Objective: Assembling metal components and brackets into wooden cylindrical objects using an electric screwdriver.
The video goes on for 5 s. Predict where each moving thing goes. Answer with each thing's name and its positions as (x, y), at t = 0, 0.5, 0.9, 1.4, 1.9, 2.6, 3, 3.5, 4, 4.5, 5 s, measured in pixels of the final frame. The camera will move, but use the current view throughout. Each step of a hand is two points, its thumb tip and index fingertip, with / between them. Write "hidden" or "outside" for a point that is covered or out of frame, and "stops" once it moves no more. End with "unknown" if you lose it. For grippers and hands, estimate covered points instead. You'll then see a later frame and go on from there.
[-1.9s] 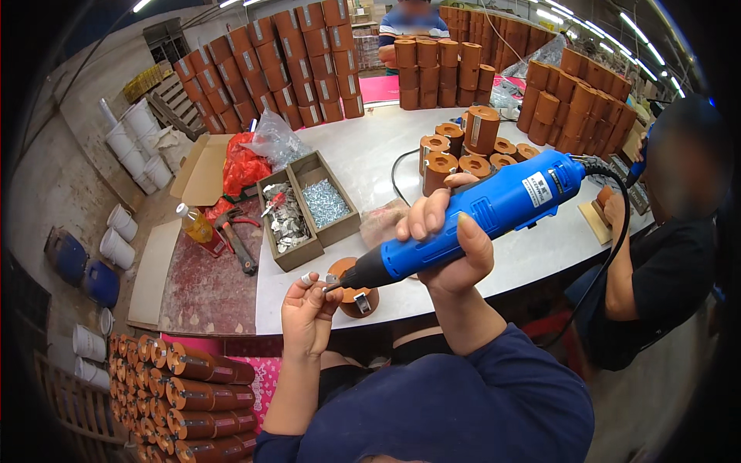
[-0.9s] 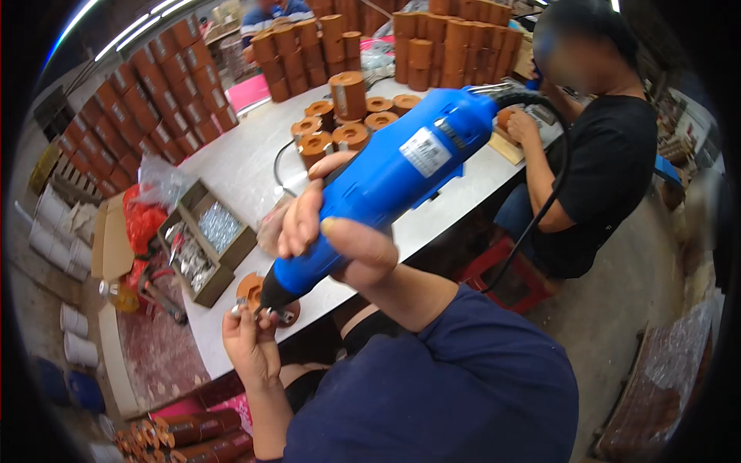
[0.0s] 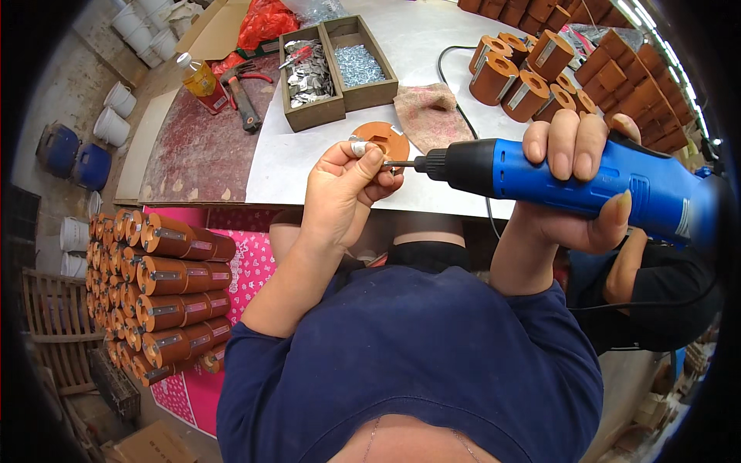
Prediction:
blue electric screwdriver: (579, 179) (549, 99) (366, 62) (355, 40) (347, 33) (375, 33) (417, 32) (414, 39) (451, 35) (524, 60) (588, 97)
small silver screw: (383, 164) (383, 159) hidden hidden hidden hidden hidden hidden hidden (354, 138) hidden
left hand: (372, 150)/(372, 151) (376, 162)/(367, 146) (357, 137)/(351, 120) unknown
right hand: (627, 224)/(626, 114) (574, 100)/(536, 20) (323, 13)/outside (300, 33)/outside (296, 43)/outside (322, 34)/(332, 11) (364, 34)/(376, 19) (355, 61)/(370, 32) (386, 34)/outside (491, 57)/(482, 4) (568, 109)/(565, 38)

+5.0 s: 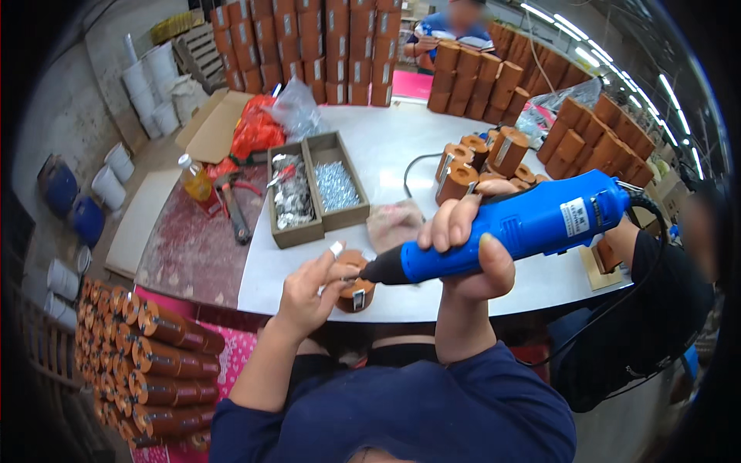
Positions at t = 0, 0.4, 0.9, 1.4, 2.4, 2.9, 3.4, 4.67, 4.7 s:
blue electric screwdriver: (509, 228) (538, 234) (548, 243) (556, 249) (420, 195) (432, 210) (434, 205) (393, 189) (393, 189)
left hand: (342, 280)/(339, 244) (360, 293)/(367, 267) (359, 292)/(358, 289) (373, 301)/(375, 297) (342, 281)/(341, 272) (339, 264)/(337, 244) (332, 264)/(335, 257) stops
right hand: (489, 246)/(493, 175) (500, 259)/(506, 188) (492, 269)/(510, 205) (505, 278)/(517, 213) (425, 156)/(413, 117) (437, 187)/(436, 138) (433, 178)/(433, 140) (351, 192)/(375, 150) (349, 192)/(374, 150)

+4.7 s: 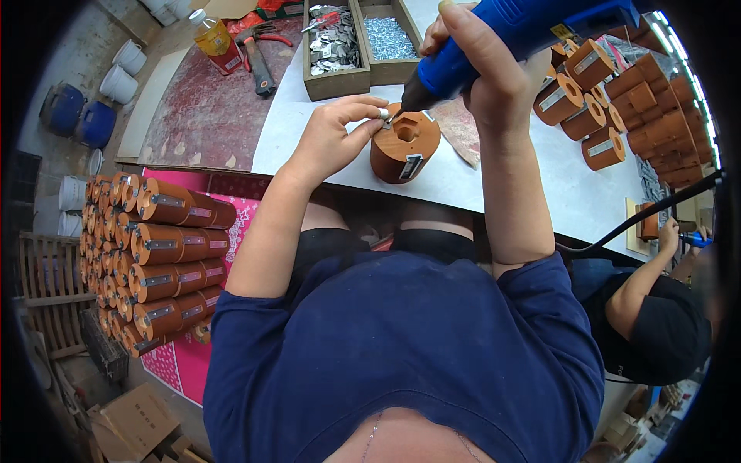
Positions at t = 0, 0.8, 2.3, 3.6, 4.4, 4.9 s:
blue electric screwdriver: (509, 29) (466, 17) outside (419, 19) (460, 1) (613, 128)
left hand: (377, 123)/(381, 116) (378, 122)/(381, 116) (397, 130)/(393, 120) (397, 139)/(396, 119) (394, 134)/(378, 103) (418, 174)/(367, 106)
right hand: (452, 8)/outside (411, 12)/outside (372, 16)/outside (356, 56)/(371, 1) (402, 28)/outside (629, 118)/(621, 90)

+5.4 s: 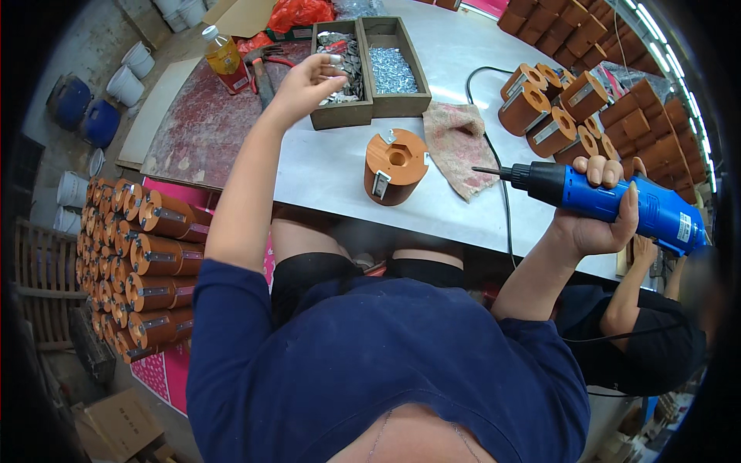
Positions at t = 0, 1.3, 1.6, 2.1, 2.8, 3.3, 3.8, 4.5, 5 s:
blue electric screwdriver: (608, 200) (631, 223) (612, 205) (604, 208) (598, 205) (596, 203) (596, 202) (608, 222) (611, 234)
small metal bracket: hidden hidden (378, 109) (380, 152) (385, 174) stops
left hand: (344, 86)/(342, 61) (350, 81)/(345, 74) (367, 108)/(366, 98) (375, 153)/(374, 144) (377, 177)/(386, 157) (378, 182)/(386, 163) (380, 184)/(389, 164) (398, 83)/(401, 72) (390, 83)/(397, 82)
right hand: (630, 199)/(636, 156) (622, 214)/(636, 168) (624, 201)/(623, 157) (618, 204)/(620, 155) (611, 200)/(607, 158) (609, 196)/(615, 145) (608, 192)/(616, 146) (625, 217)/(612, 187) (639, 237)/(621, 212)

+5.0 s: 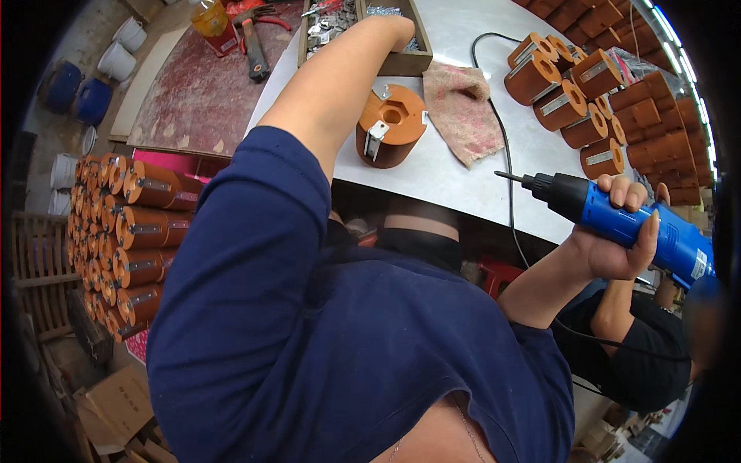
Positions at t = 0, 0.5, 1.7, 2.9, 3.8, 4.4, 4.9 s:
blue electric screwdriver: (625, 222) (624, 236) (652, 256) (603, 178) (475, 76) (434, 50) (439, 50)
left hand: (391, 44)/(398, 43) (392, 47)/(404, 48) (388, 45)/(396, 43) (379, 132)/(379, 124) (384, 122)/(390, 110) (378, 124)/(382, 114) (379, 127)/(381, 116)
right hand: (654, 231)/(638, 200) (649, 245)/(650, 205) (646, 241)/(662, 206) (655, 205)/(626, 153) (496, 3)/outside (384, 7)/outside (397, 8)/outside

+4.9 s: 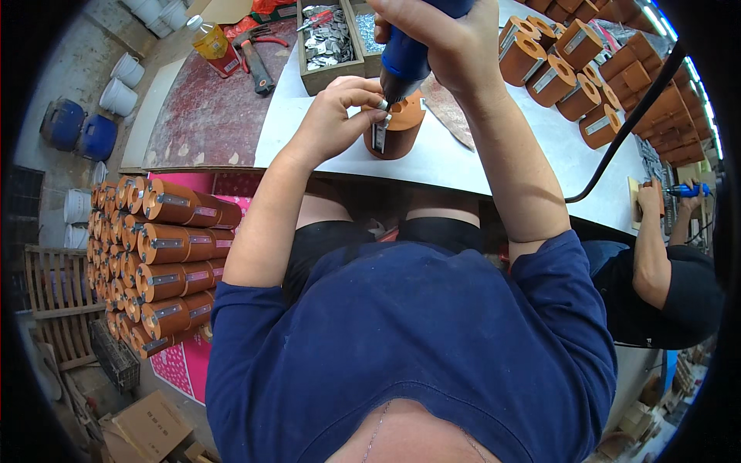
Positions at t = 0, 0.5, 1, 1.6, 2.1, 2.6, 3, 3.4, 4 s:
blue electric screwdriver: (415, 29) (419, 21) (408, 6) outside (408, 16) (515, 5) (623, 120) (639, 148) (629, 165)
wooden cylinder with metal strips: (395, 126) (397, 125) (399, 125) (411, 138) (414, 140) (408, 141) (406, 111) stops
small metal bracket: hidden hidden hidden hidden (431, 121) (432, 116) (430, 88) stops
small metal bracket: (383, 119) (383, 120) (383, 121) (389, 119) (393, 116) (390, 110) (390, 82) stops
left hand: (380, 117)/(380, 107) (389, 120)/(382, 114) (396, 128)/(389, 116) (406, 126)/(399, 115) (405, 126)/(398, 119) (419, 173)/(367, 108) (387, 106)/(351, 69) (340, 61)/(336, 49) (336, 51)/(336, 45)
right hand: (373, 0)/outside outside (362, 10)/(374, 5) (376, 25)/(379, 11) (358, 45)/(362, 25) (449, 33)/outside (622, 133)/(628, 49) (652, 160)/(656, 94) (638, 177)/(647, 109)

